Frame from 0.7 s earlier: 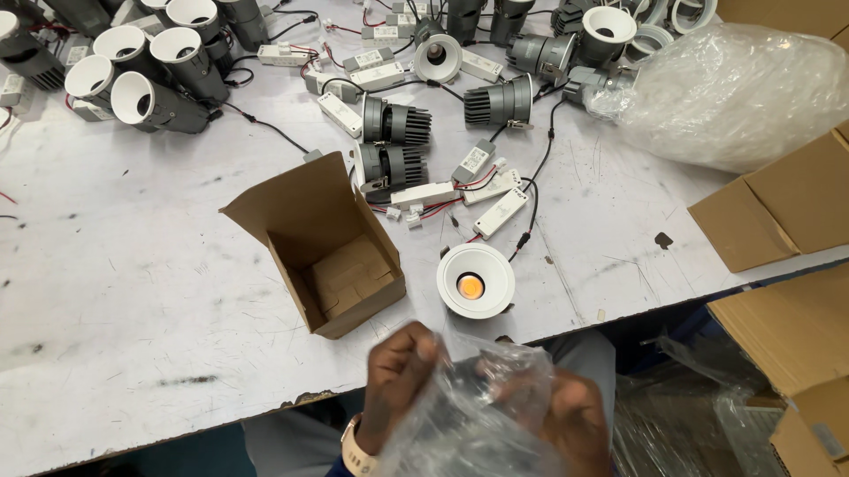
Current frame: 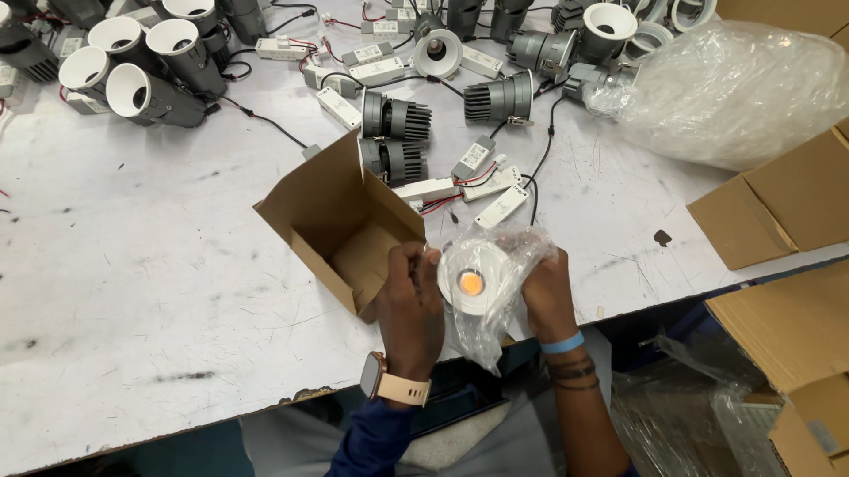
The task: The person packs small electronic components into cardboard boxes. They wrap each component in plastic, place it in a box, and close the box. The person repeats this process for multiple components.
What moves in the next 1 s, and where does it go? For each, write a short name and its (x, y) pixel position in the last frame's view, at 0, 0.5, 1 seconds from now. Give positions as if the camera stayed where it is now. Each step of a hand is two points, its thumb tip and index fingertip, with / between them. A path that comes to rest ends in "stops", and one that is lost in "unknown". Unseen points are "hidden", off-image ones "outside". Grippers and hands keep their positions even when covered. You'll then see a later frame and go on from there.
clear plastic bag: (491, 291) (473, 287) (475, 285)
left hand: (431, 251)/(426, 255) (424, 271)/(411, 268) (463, 327)/(423, 259)
right hand: (508, 263)/(500, 248) (497, 259)/(501, 250) (466, 325)/(498, 253)

